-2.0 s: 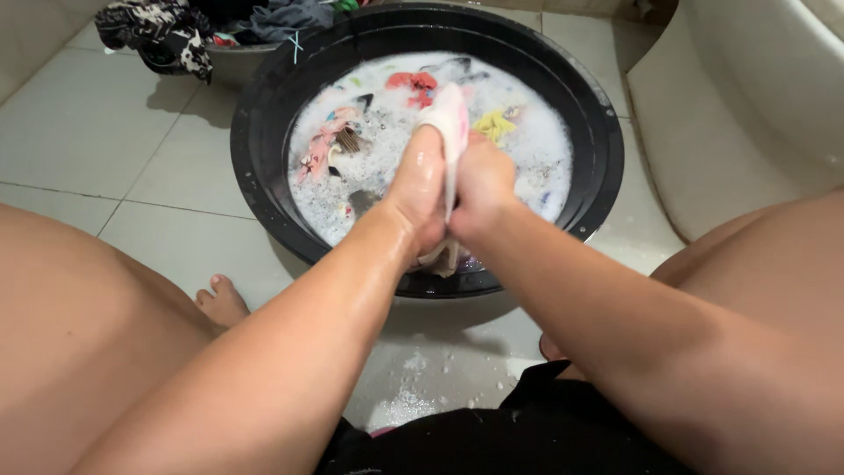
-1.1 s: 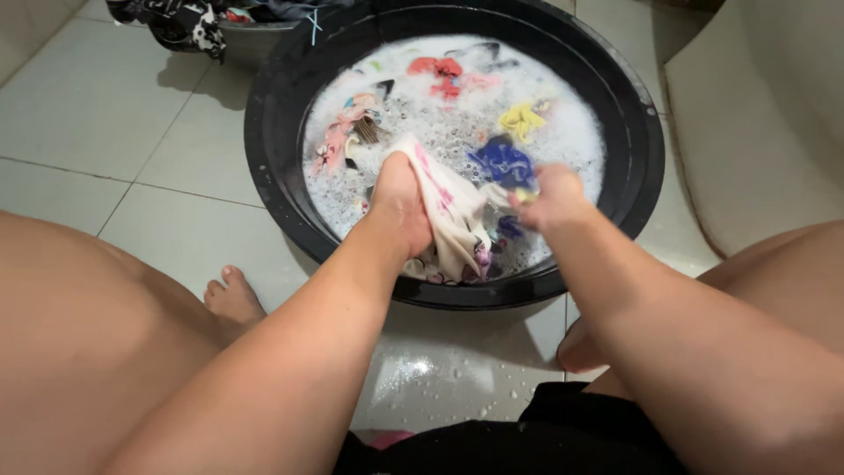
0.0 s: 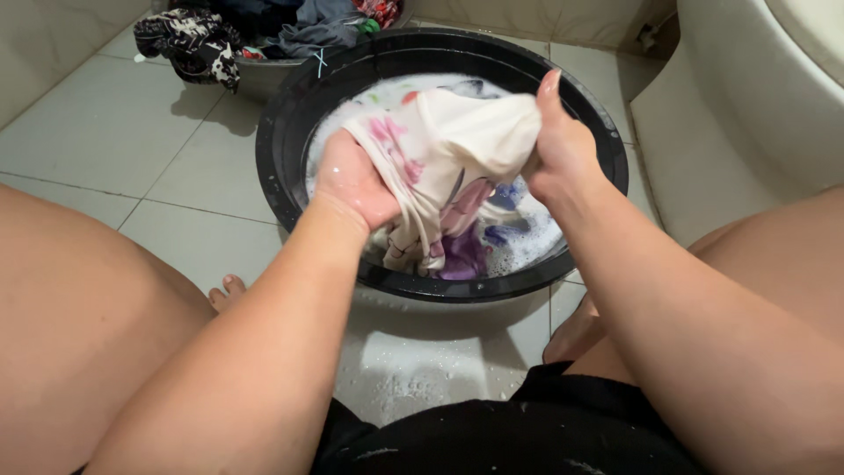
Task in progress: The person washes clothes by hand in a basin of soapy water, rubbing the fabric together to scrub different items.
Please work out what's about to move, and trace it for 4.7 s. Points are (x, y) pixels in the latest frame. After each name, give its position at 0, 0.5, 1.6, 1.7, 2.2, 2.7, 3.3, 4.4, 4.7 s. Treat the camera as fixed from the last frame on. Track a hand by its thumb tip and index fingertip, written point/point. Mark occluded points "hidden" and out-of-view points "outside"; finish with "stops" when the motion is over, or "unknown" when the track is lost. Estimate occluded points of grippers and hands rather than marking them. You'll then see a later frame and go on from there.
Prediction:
white and purple printed shirt: (448, 172) (468, 243) (429, 199) (486, 240) (455, 208) (511, 161) (472, 237) (415, 158) (426, 157)
left hand: (377, 90)/(403, 97) (472, 154)/(485, 165) (446, 181)/(475, 178) (500, 158)/(517, 164) (443, 90)/(484, 118) (478, 171)/(451, 187) (444, 129)/(486, 129) (424, 39)/(419, 52) (392, 36)/(397, 31)
right hand: (557, 65)/(516, 94) (429, 135)/(448, 159) (402, 142)/(431, 151) (461, 136)/(448, 123) (458, 108)/(494, 101) (606, 40)/(596, 48) (436, 107)/(452, 99) (473, 161)/(469, 168) (433, 208)/(425, 164)

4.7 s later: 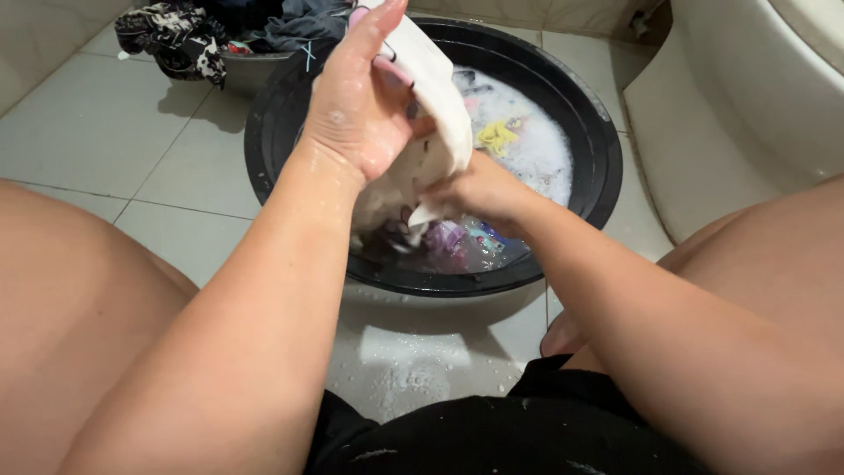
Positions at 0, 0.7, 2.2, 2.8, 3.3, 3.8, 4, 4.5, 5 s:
white and purple printed shirt: (425, 145) (484, 221) (463, 161) (440, 227) (494, 157) (433, 192) (479, 221) (470, 207) (466, 162)
left hand: (388, 17)/(392, 15) (498, 139)/(502, 146) (413, 78)/(444, 96) (426, 107)/(456, 112) (482, 185)/(468, 185) (402, 69)/(470, 87) (439, 107)/(480, 121) (489, 129)/(491, 142) (483, 84)/(455, 96)
right hand: (431, 198)/(423, 154) (486, 108)/(490, 121) (515, 18)/(498, 66) (388, 137)/(418, 162) (532, 68)/(527, 66) (407, 172)/(425, 173) (431, 115)/(444, 109) (515, 75)/(516, 121) (497, 116)/(479, 79)

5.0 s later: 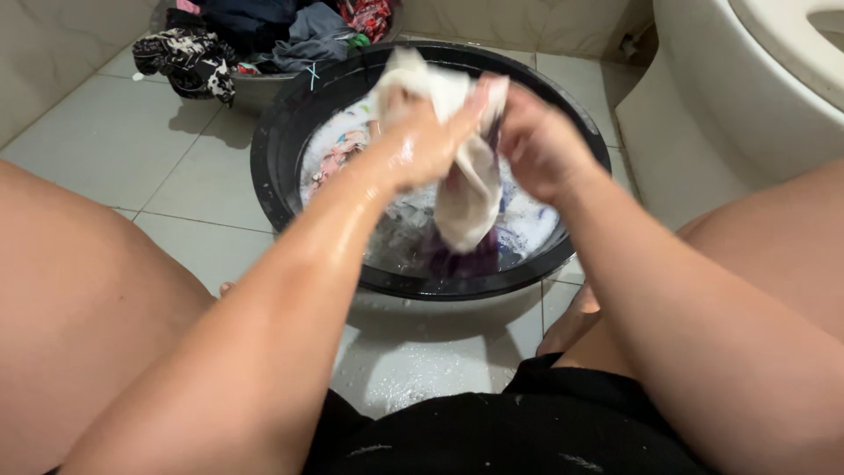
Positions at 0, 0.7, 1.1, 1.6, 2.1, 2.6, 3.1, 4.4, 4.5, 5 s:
white and purple printed shirt: (464, 172) (451, 236) (462, 240) (431, 181) (441, 166) (464, 188) (421, 200) (388, 165) (422, 211) (411, 124)
left hand: (479, 97)/(454, 108) (424, 134)/(452, 138) (421, 113)/(441, 122) (327, 54)/(410, 80) (380, 120)/(424, 127) (464, 104)/(482, 108) (398, 142)/(418, 149) (372, 114)/(404, 112) (389, 124)/(419, 134) (338, 21)/(399, 34)
right hand: (493, 127)/(476, 93) (393, 154)/(408, 155) (432, 121)/(431, 145) (478, 138)/(429, 184) (478, 85)/(477, 110) (468, 111)/(496, 103) (486, 203)/(490, 171) (484, 142)/(479, 111) (494, 138)/(492, 108) (471, 175)/(458, 158)

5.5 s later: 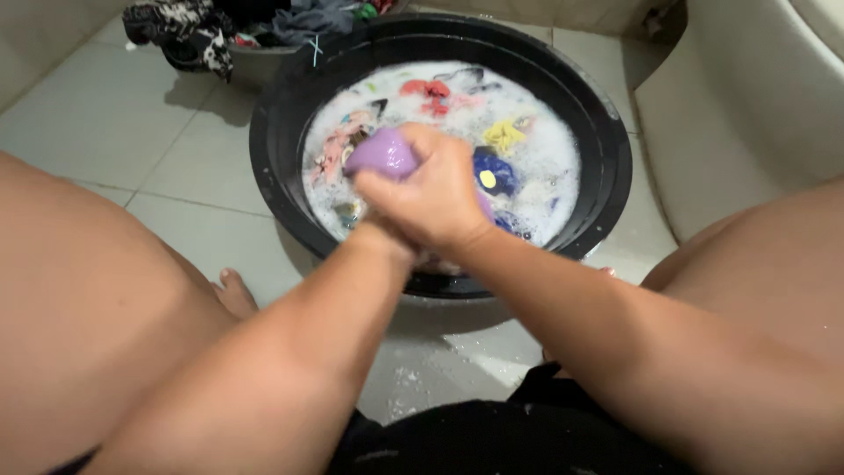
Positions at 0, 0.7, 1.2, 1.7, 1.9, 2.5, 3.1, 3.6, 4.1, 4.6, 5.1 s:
white and purple printed shirt: (402, 172) (431, 152) (417, 148) (460, 190) (470, 258) (483, 198) (439, 154) (462, 155) (482, 252) (475, 249) (432, 153)
left hand: (416, 139)/(452, 131) (439, 111)/(428, 95) (427, 88)/(413, 98) (418, 107)/(442, 116) (449, 132)/(480, 140) (479, 106)/(496, 107) (361, 20)/(419, 48) (406, 99)/(416, 98) (464, 130)/(489, 128) (445, 114)/(482, 122) (365, 18)/(435, 28)
right hand: (381, 176)/(389, 167) (547, 122)/(558, 131) (502, 100)/(467, 136) (547, 28)/(491, 92) (390, 135)/(416, 154) (523, 42)/(515, 108) (529, 36)/(483, 94) (525, 18)/(480, 49) (415, 113)/(426, 128) (437, 112)/(454, 140) (479, 101)/(433, 125)

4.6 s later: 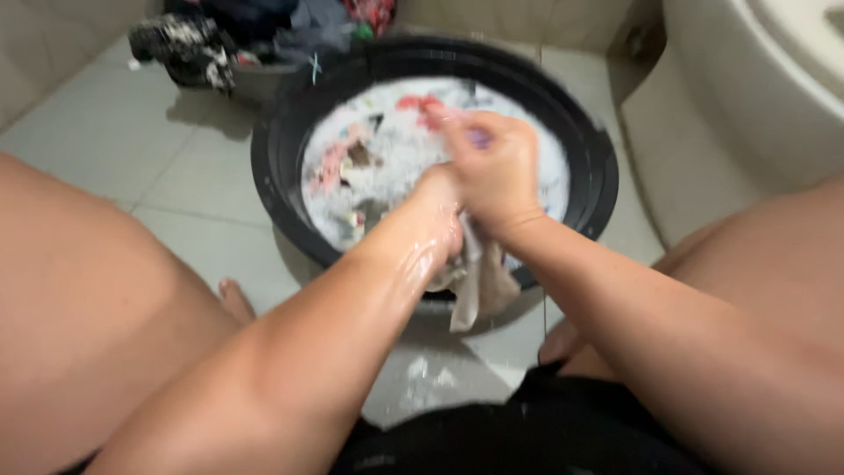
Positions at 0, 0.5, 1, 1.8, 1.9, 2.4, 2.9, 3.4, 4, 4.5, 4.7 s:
white and purple printed shirt: (477, 257) (436, 164) (443, 254) (458, 156) (446, 154) (442, 179) (427, 210) (463, 154) (441, 212) (429, 199) (446, 211)
left hand: (450, 127)/(485, 135) (377, 36)/(442, 46) (425, 135)/(460, 131) (428, 74)/(462, 74) (402, 55)/(444, 52) (389, 129)/(418, 123) (458, 150)/(482, 152) (397, 66)/(456, 54) (390, 141)/(445, 134) (444, 138)/(483, 141) (432, 99)/(453, 113)
right hand: (442, 124)/(458, 152) (482, 115)/(438, 137) (399, 161)/(437, 167) (521, 81)/(499, 119) (538, 92)/(467, 134) (501, 107)/(475, 112) (415, 194)/(413, 198) (544, 102)/(495, 118) (443, 136)/(450, 125) (386, 167)/(416, 184) (424, 220)/(443, 114)

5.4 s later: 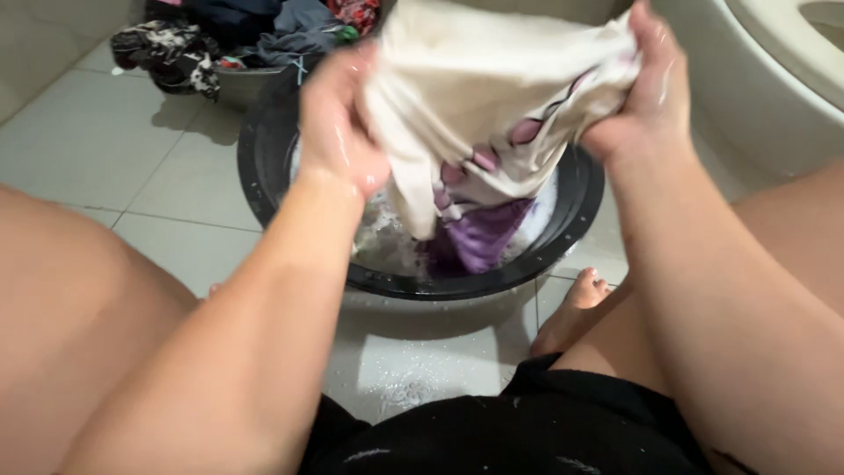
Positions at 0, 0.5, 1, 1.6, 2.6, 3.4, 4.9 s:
white and purple printed shirt: (481, 132) (480, 223) (462, 183) (480, 174) (478, 197) (470, 174) (430, 193)
left hand: (385, 74)/(418, 62) (444, 146)/(472, 152) (433, 70)/(467, 100) (454, 131)/(460, 157) (460, 129)/(483, 134) (421, 96)/(430, 105) (449, 161)/(465, 165)
right hand: outside/(587, 1) (458, 111)/(459, 115) (513, 99)/(499, 115) (621, 50)/(556, 80) (493, 104)/(491, 127) (488, 121)/(473, 106) (391, 157)/(415, 171)

